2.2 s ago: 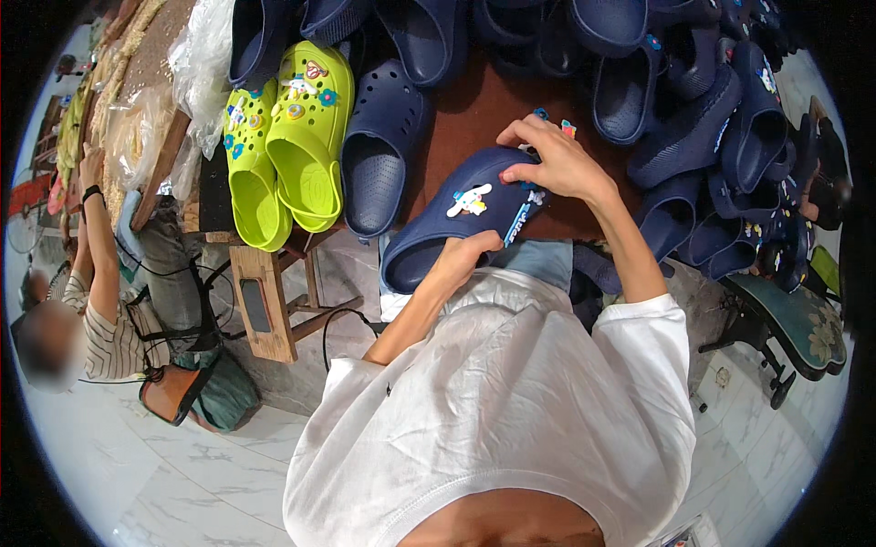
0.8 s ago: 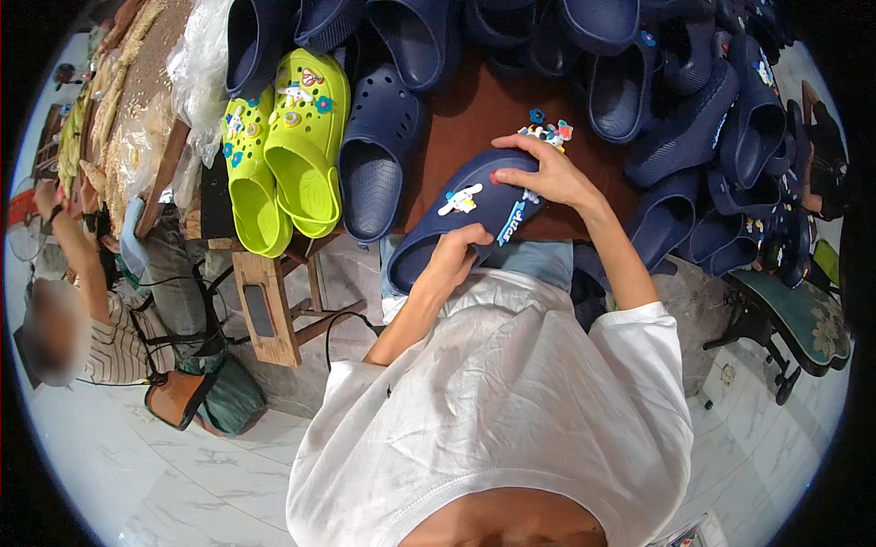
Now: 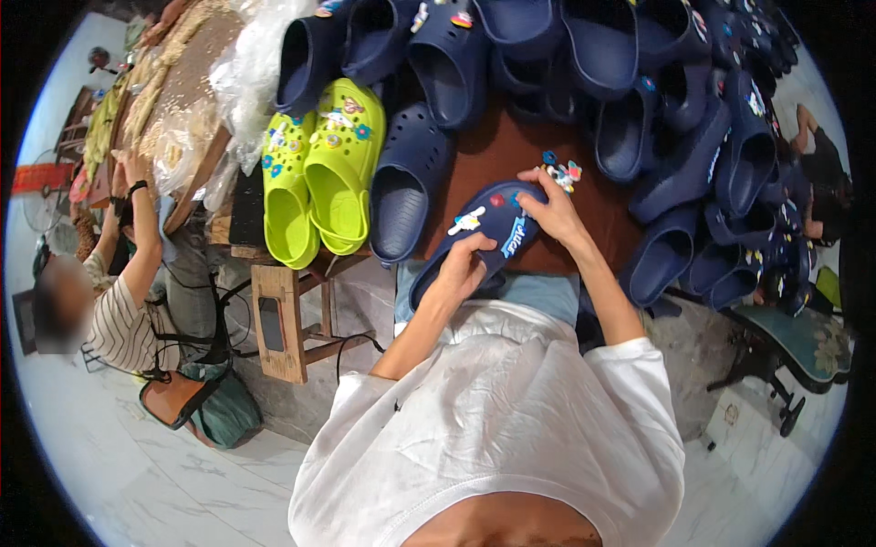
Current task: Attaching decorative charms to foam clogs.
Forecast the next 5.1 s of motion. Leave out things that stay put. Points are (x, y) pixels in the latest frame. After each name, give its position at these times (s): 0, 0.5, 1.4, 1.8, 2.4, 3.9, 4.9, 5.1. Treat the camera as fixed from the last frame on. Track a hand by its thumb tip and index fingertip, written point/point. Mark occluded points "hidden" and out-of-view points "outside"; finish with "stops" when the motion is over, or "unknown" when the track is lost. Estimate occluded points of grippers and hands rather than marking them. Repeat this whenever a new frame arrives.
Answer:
navy clog with Alice charm: (478, 238) (476, 235) (434, 237) (391, 235) (385, 228) (414, 182) stops
navy foam clog: (409, 183) (409, 183) (409, 183) (416, 146) (449, 208) (495, 219) stops
left hand: (491, 240)/(493, 228) (497, 243)/(505, 249) (391, 250)/(412, 233) (346, 252)/(368, 222) (341, 247)/(355, 218) (440, 222)/(411, 191) (505, 211)/(507, 206) (504, 217)/(504, 214)
right hand: (521, 198)/(523, 179) (520, 193)/(525, 176) (469, 114)/(483, 110) (442, 194)/(462, 166) (481, 217)/(490, 170) (554, 227)/(557, 206) (564, 198)/(563, 185) (563, 199)/(567, 186)

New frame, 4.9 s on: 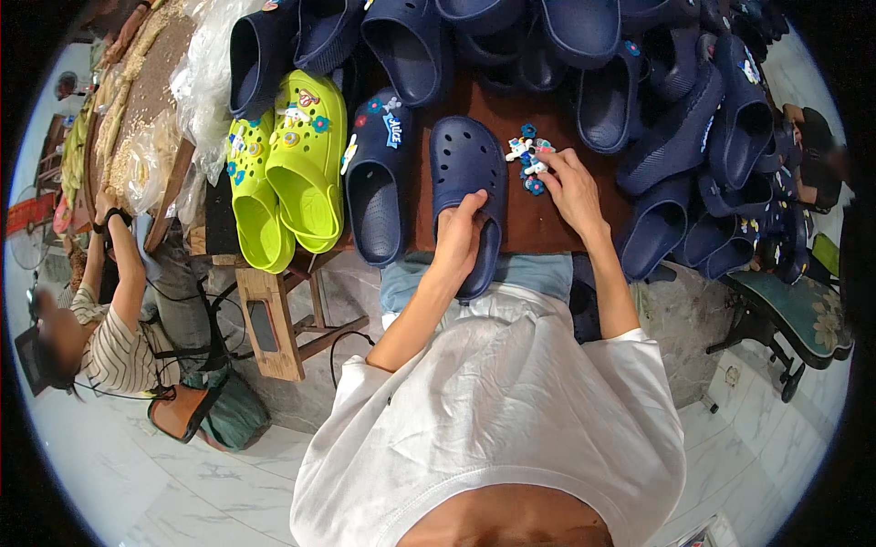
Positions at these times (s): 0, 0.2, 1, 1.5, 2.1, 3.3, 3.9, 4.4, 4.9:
white bunny charm: (532, 164) (535, 163) (492, 188) (491, 190) (489, 188) (492, 184) (495, 186) (492, 187) (497, 209)
red and teal cupcake charm: (545, 148) (545, 148) (545, 148) (545, 148) (545, 148) (545, 148) (545, 148) (547, 156) (506, 177)
left hand: (482, 192)/(484, 186) (481, 199)/(482, 195) (480, 201)/(484, 196) (479, 203)/(485, 200) (477, 200)/(488, 199) (461, 195)/(475, 193) (458, 193)/(471, 187) (452, 183)/(469, 166) (475, 206)/(485, 191)
right hand: (547, 172)/(544, 158) (545, 173)/(549, 159) (502, 188)/(502, 186) (499, 191)/(502, 189) (493, 188)/(497, 187) (491, 193)/(492, 182) (559, 161)/(558, 143) (547, 158)/(554, 154) (511, 175)/(510, 169)

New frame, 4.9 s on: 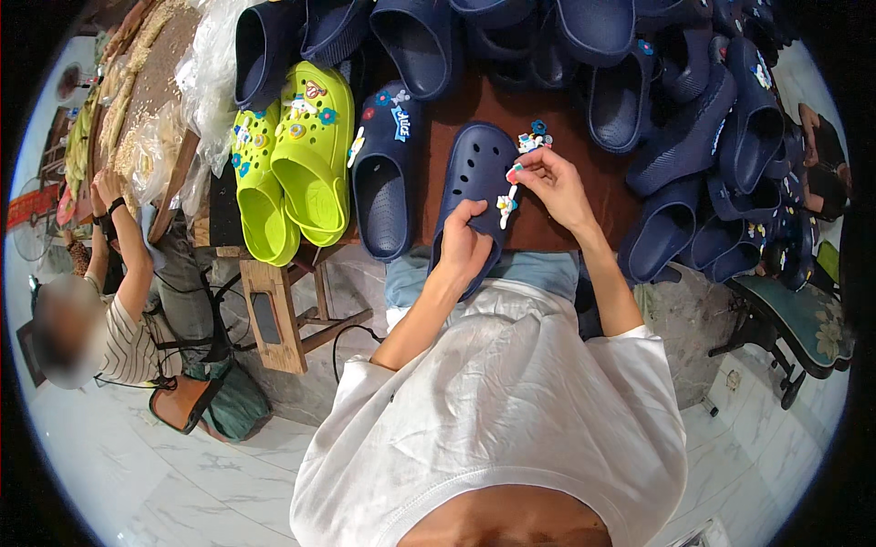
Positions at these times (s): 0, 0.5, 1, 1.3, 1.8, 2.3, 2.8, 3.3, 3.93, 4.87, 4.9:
navy foam clog: (472, 200) (470, 203) (471, 208) (470, 208) (469, 207) (467, 210) (465, 220) (460, 221) (464, 218) stops
white bunny charm: (506, 206) (509, 214) (511, 222) (509, 221) (505, 220) (501, 221) (492, 233) (482, 234) (488, 227) (512, 236) (512, 236)
red and teal cupcake charm: (515, 174) (518, 178) (521, 187) (515, 186) (510, 184) (504, 183) (496, 197) (487, 197) (492, 191) (521, 202) (521, 202)
left hand: (482, 202)/(493, 187) (489, 217)/(496, 199) (494, 231)/(495, 217) (484, 228)/(496, 216) (477, 227)/(490, 215) (470, 223)/(485, 207) (466, 235)/(481, 215) (454, 231)/(468, 213) (448, 220)/(467, 195) (489, 241)/(500, 224) (490, 242)/(501, 225)
right hand: (520, 171)/(519, 165) (521, 178)/(522, 171) (522, 187)/(525, 182) (516, 187)/(521, 181) (512, 187)/(521, 178) (504, 184)/(515, 153) (496, 200)/(508, 166) (517, 191)/(523, 170) (542, 189)/(545, 179) (522, 186)/(522, 169) (523, 186)/(524, 167)

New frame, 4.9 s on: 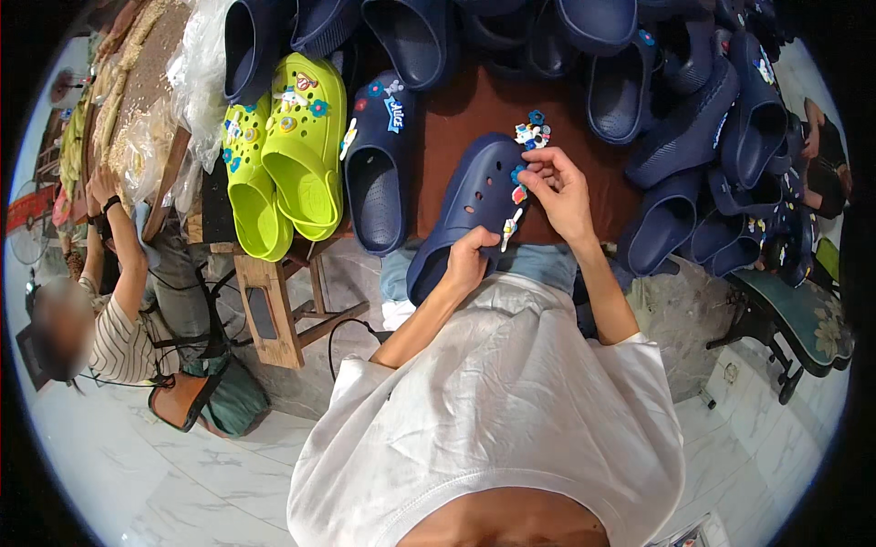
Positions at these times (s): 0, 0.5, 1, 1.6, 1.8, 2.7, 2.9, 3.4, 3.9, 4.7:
navy foam clog: (467, 212) (466, 212) (468, 215) (466, 229) (466, 230) (470, 227) (469, 227) (471, 223) stops
red and teal cupcake charm: (519, 194) (520, 194) (513, 196) (519, 212) (522, 214) (524, 211) (523, 210) (521, 204) (514, 202) (503, 199)
blue flower charm: (519, 174) (520, 172) (512, 176) (524, 193) (527, 193) (526, 190) (525, 188) (524, 178) (507, 180) (499, 177)
left hand: (487, 235)/(498, 218) (485, 236)/(496, 222) (471, 223)/(484, 203) (493, 250)/(496, 258) (500, 260)/(500, 263) (495, 244)/(502, 236) (497, 248)/(503, 242) (494, 240)/(499, 229) (480, 238)/(487, 221) (462, 220)/(472, 201)
right hand: (521, 178)/(522, 159) (520, 174)/(521, 140) (517, 177)/(517, 147) (528, 192)/(521, 153) (528, 196)/(521, 155) (529, 192)/(528, 161) (526, 193)/(524, 162) (521, 189)/(533, 176) (501, 190)/(519, 177) (535, 178)/(532, 164)

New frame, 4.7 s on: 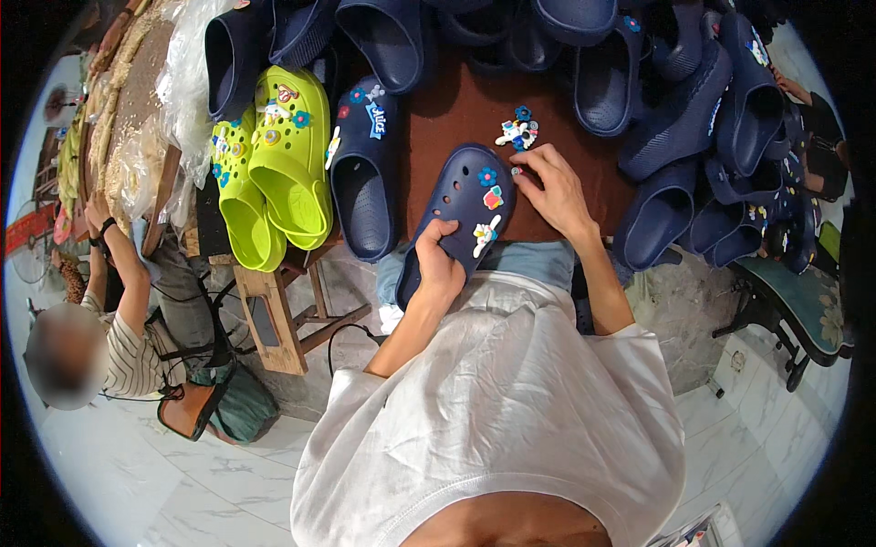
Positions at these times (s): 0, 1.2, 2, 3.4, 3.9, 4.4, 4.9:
white bunny charm: (485, 235) (504, 241) (515, 240) (507, 251) (503, 249) (493, 242) (482, 212)
red and teal cupcake charm: (493, 198) (521, 207) (529, 214) (528, 218) (522, 216) (509, 208) (486, 175)
blue flower charm: (487, 176) (522, 189) (535, 198) (530, 200) (524, 198) (506, 189) (480, 156)
small pink charm: (516, 171) (513, 182) (533, 179) (521, 181) (509, 178) (490, 171) (456, 145)
left hand: (451, 221)/(461, 202) (479, 215)/(490, 203) (506, 234)/(513, 233) (490, 223)/(503, 214) (479, 219)/(492, 212) (460, 210)/(474, 200) (444, 197)/(458, 181)
right hand: (525, 175)/(522, 161) (520, 182)/(521, 173) (535, 185)/(524, 150) (524, 188)/(514, 156) (512, 184)/(505, 154) (508, 173)/(508, 151) (559, 172)/(559, 158)

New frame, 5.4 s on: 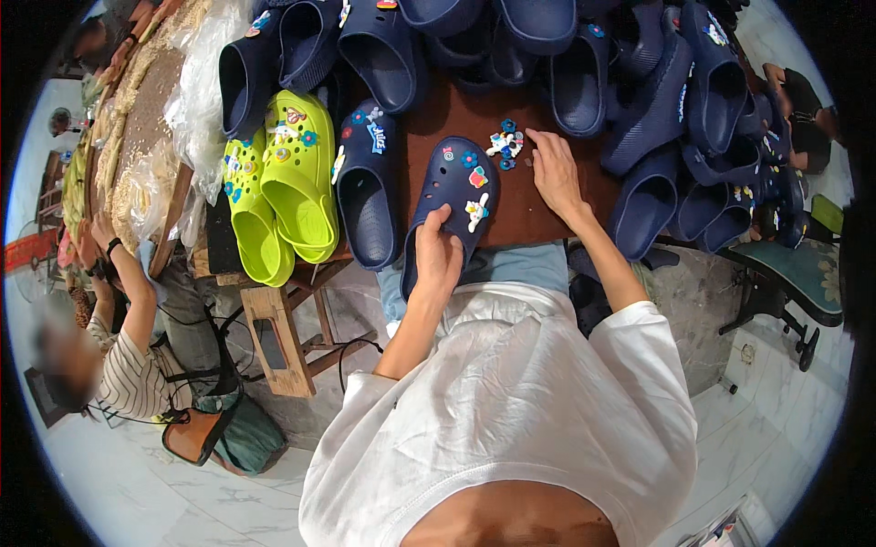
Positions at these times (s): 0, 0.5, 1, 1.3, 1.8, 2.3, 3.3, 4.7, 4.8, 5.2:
navy foam clog: (450, 213) (450, 206) (451, 200) (449, 196) (446, 200) (453, 206) (459, 210) (466, 220) stops
white bunny charm: (476, 211) (476, 216) (478, 208) (478, 197) (481, 199) (497, 208) (503, 216) (506, 229) stops
red and teal cupcake charm: (478, 178) (480, 182) (481, 174) (480, 162) (481, 164) (491, 171) (511, 184) (518, 199) stops
blue flower charm: (469, 160) (473, 165) (472, 157) (473, 144) (475, 146) (488, 151) (514, 160) (518, 174) stops
small pink charm: (448, 153) (451, 159) (452, 151) (452, 137) (454, 139) (478, 142) (498, 151) hidden hidden hidden
small round charm: (526, 155) (523, 149) (521, 143) (523, 144) (491, 151) (475, 162) (489, 165) (490, 177) stops
left hand: (445, 208)/(452, 194) (444, 203)/(455, 196) (432, 195)/(445, 186) (419, 184)/(440, 171) (437, 183)/(452, 167) (473, 198)/(474, 183) (491, 210)/(486, 192) (482, 210)/(489, 194) (483, 208)/(491, 191) (484, 211)/(490, 198)
right hand: (540, 152)/(532, 132) (535, 151)/(526, 136) (532, 159)/(521, 141) (532, 153)/(528, 139) (500, 159)/(496, 147) (484, 164)/(479, 153) (497, 169)/(495, 141) (498, 185)/(492, 168) stops

